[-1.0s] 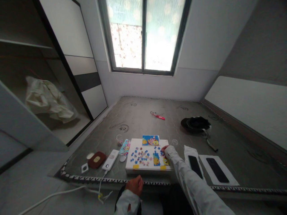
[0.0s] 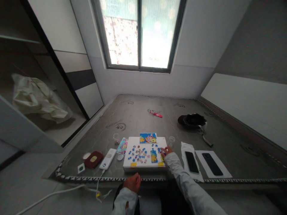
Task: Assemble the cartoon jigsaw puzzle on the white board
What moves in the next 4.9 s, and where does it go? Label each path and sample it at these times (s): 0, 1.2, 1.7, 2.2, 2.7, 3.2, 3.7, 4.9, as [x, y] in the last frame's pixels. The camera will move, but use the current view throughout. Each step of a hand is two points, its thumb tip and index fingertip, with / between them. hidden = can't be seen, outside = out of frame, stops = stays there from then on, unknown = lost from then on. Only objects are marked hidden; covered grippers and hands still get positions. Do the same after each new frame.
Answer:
left hand: [141, 179]/[138, 179] [140, 178]/[137, 179] [139, 179]/[136, 177] [139, 179]/[135, 179] [141, 170]/[138, 175] [154, 145]/[151, 151] [153, 151]/[151, 155] [158, 152]/[157, 151]
right hand: [161, 153]/[162, 149] [168, 159]/[168, 157] [170, 176]/[171, 178] [174, 176]/[176, 181] [181, 170]/[181, 176] [177, 144]/[177, 148] [166, 145]/[168, 147] [161, 155]/[162, 151]

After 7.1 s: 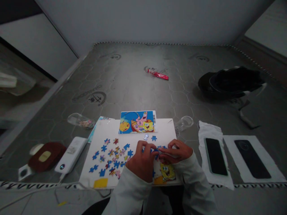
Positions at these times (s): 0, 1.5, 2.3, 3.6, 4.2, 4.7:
blue jigsaw piece: [158, 149] [159, 150] [159, 150] [157, 151] [137, 141] [137, 142]
left hand: [153, 150]/[153, 149] [154, 152]/[154, 153] [154, 152]/[155, 154] [153, 149]/[153, 149] [135, 141]/[136, 139] [157, 155]/[158, 152]
right hand: [162, 154]/[159, 149] [162, 150]/[159, 148] [163, 149]/[162, 148] [161, 154]/[168, 152] [160, 154]/[166, 152] [163, 149]/[164, 148]

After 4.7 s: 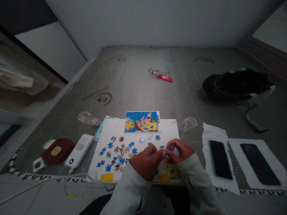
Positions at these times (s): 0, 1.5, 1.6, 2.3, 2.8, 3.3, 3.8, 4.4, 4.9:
left hand: [161, 154]/[161, 151] [165, 158]/[165, 149] [165, 158]/[165, 149] [167, 158]/[165, 151] [169, 159]/[167, 149] [133, 142]/[135, 140] [94, 141]/[97, 140] [112, 147]/[113, 144] [117, 142]/[119, 140]
right hand: [166, 149]/[168, 148] [170, 149]/[169, 145] [170, 149]/[169, 145] [168, 145]/[169, 145] [173, 144]/[172, 145] [175, 145]/[175, 145] [177, 144]/[179, 141] [181, 140]/[183, 140] [186, 139]/[187, 138]

